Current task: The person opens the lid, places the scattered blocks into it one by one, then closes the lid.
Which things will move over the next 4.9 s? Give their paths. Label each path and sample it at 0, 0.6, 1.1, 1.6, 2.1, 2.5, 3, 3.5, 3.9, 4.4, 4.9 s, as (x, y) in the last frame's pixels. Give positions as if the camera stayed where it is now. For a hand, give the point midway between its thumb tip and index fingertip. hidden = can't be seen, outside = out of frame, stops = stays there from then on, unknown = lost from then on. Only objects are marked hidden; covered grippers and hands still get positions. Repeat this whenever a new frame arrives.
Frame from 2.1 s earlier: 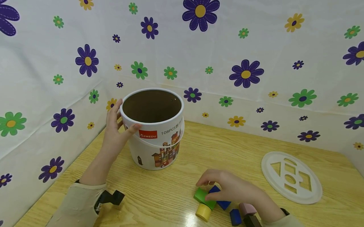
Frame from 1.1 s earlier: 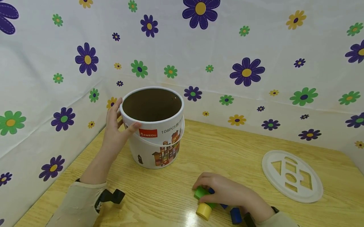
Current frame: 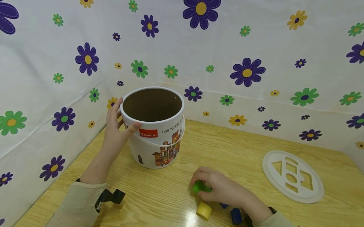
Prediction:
green rectangular block: (202, 190) (200, 185) (197, 177) (192, 158) (185, 129) (180, 108) (175, 112) hidden hidden hidden hidden
right hand: (195, 188) (195, 182) (195, 174) (193, 158) (190, 131) (184, 110) (177, 112) (176, 113) (178, 121) (189, 136) (201, 153)

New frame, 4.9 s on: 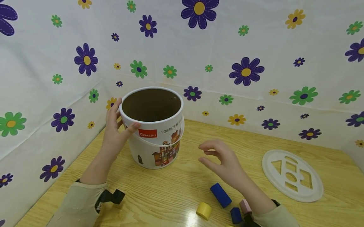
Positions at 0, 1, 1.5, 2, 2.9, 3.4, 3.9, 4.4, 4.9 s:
long blue rectangular block: (221, 195) (221, 195) (221, 195) (220, 195) (214, 184) (209, 181) (205, 177) (199, 167) (193, 147)
right hand: (200, 153) (209, 182) (210, 188) (210, 190) (208, 179) (207, 177) (204, 174) (200, 164) (197, 147)

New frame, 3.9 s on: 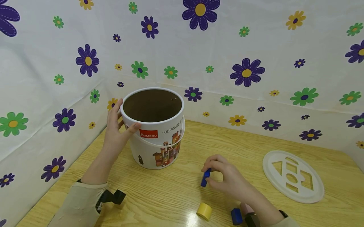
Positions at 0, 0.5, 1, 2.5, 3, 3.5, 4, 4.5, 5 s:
long blue rectangular block: (206, 177) (200, 167) (194, 147) (182, 110) (178, 110) (172, 112) hidden hidden hidden
right hand: (205, 175) (201, 165) (198, 148) (186, 112) (181, 110) (177, 114) (177, 118) (179, 126) (187, 143)

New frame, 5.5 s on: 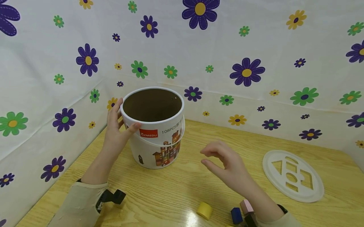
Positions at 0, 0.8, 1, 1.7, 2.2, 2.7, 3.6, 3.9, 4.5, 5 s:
pink cube block: (247, 206) (247, 206) (247, 206) (248, 205) (246, 203) (233, 190) (199, 152) (189, 129) (176, 107) (173, 108)
right hand: (203, 157) (225, 183) (233, 189) (244, 203) (241, 202) (231, 188) (200, 152) (189, 129) (178, 108) (175, 108)

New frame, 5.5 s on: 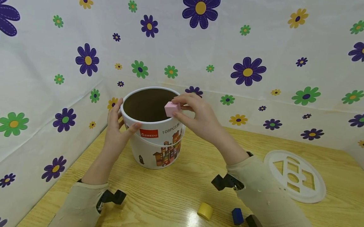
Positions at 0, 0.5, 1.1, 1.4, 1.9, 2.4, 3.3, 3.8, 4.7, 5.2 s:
right hand: (175, 109) (174, 109) (175, 112) (176, 115) (182, 128) (194, 145) (213, 183) (223, 202) (230, 215) (230, 214)

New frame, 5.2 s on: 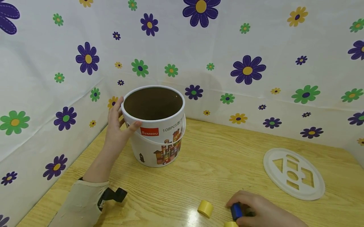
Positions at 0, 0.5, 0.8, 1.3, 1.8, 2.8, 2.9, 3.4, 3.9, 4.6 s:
small blue block: (237, 211) (230, 206) (227, 200) (217, 190) (211, 179) (188, 131) (186, 125) (180, 105) (177, 107) (176, 109)
right hand: (230, 211) (225, 206) (222, 200) (212, 190) (207, 178) (186, 131) (185, 125) (179, 105) (177, 106) (178, 108)

